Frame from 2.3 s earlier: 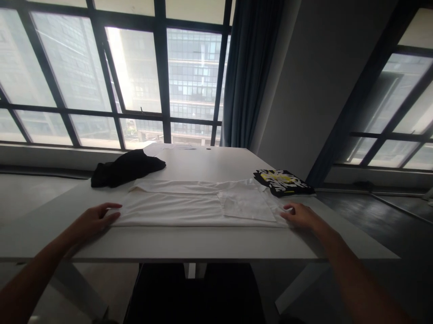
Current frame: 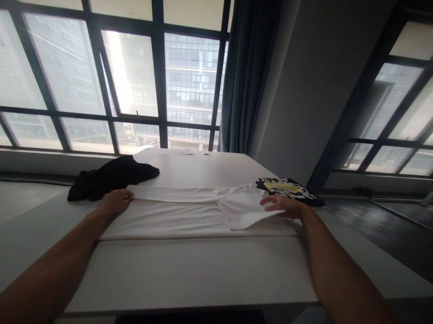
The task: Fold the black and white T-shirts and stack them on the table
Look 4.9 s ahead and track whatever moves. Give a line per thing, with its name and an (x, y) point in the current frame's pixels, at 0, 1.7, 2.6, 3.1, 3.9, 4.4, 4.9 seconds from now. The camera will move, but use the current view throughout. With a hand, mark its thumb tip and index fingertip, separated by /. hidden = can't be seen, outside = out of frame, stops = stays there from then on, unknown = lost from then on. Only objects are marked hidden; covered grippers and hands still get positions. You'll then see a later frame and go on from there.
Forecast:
white T-shirt: (198, 212) hidden (192, 200) (204, 211) (208, 219) (207, 216) (204, 215)

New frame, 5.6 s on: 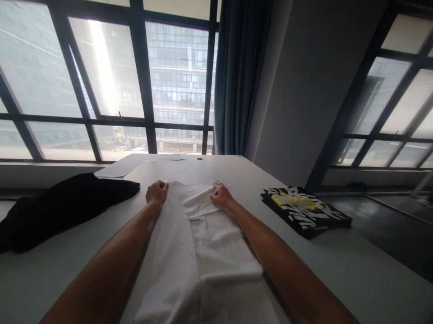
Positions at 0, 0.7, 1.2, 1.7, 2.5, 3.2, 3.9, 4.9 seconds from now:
white T-shirt: (196, 241) (194, 243) (193, 235) (193, 233) (193, 253) (190, 269) (193, 264) (197, 276)
left hand: (167, 186)/(166, 188) (180, 198)/(174, 191) (177, 189)/(173, 185) (186, 208)/(179, 198) (179, 264)/(180, 235) outside (187, 320)/(198, 318) outside/(211, 313)
right hand: (211, 197)/(211, 185) (203, 219)/(210, 206) unknown

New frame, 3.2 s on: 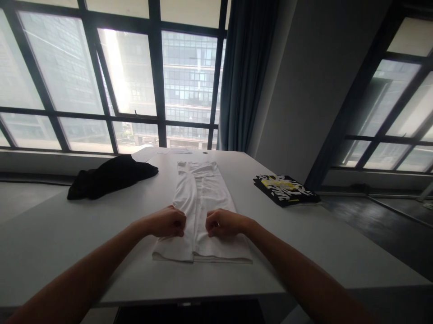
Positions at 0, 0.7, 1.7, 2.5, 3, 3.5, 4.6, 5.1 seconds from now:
white T-shirt: (200, 205) (201, 204) (204, 208) (205, 207) (205, 205) (206, 209) (204, 214) (200, 201)
left hand: (183, 234)/(179, 234) (198, 228)/(203, 229) (206, 232)/(211, 226) (221, 243)/(221, 230) (221, 224)/(222, 217) (209, 250)/(212, 246) (155, 226)/(157, 225) (178, 200)/(172, 192)
right hand: (211, 237)/(211, 236) (207, 228)/(201, 222) (239, 254)/(239, 247) (238, 262)/(233, 232) (251, 237)/(238, 228) (254, 261)/(243, 260) (252, 224)/(248, 229) (223, 201)/(225, 192)

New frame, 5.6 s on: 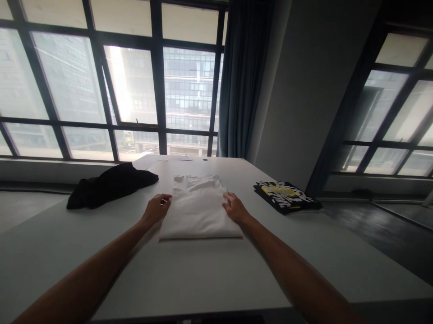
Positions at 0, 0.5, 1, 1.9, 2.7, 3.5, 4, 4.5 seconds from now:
white T-shirt: (199, 207) (199, 207) (197, 209) (199, 209) (192, 211) (190, 218) (187, 218) (189, 212)
left hand: (172, 199)/(172, 197) (196, 228)/(196, 213) (186, 217)/(181, 204) (167, 222)/(176, 221) (168, 191)/(166, 189) (184, 211)/(184, 202) (174, 208)/(168, 200) (171, 204)/(170, 196)
right hand: (224, 203)/(222, 193) (205, 220)/(209, 207) (209, 215)/(216, 205) (231, 221)/(223, 212) (219, 192)/(220, 187) (205, 212)/(204, 200) (201, 219)/(202, 207) (200, 230)/(195, 215)

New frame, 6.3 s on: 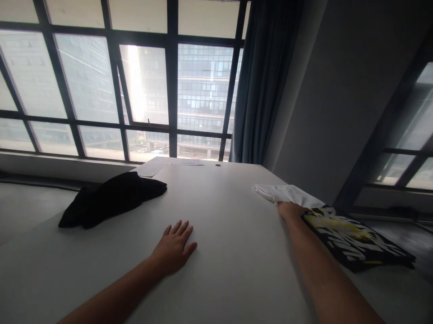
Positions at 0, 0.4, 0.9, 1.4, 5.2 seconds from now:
white T-shirt: (290, 195) (302, 205) (305, 208) (316, 214) (316, 214)
black T-shirt with red print: (113, 198) (113, 198) (113, 198) (113, 198) (207, 257)
left hand: (197, 242)/(194, 226) (197, 243)/(194, 226) (194, 241)/(194, 227) (114, 214)/(116, 212) (130, 228)/(125, 219)
right hand: (279, 200)/(285, 206) (290, 211)/(296, 216) (292, 214)/(301, 217) (268, 233)/(263, 220) (264, 247)/(258, 233)

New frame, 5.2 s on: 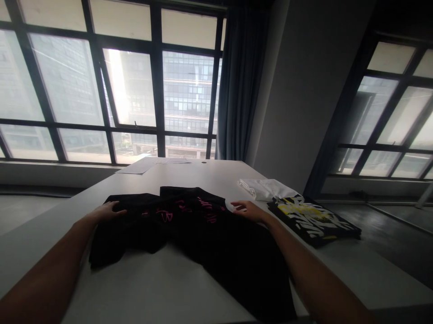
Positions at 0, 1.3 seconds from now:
left hand: (127, 211)/(121, 205) (128, 195)/(133, 193)
right hand: (233, 212)/(230, 205) (228, 182)/(222, 179)

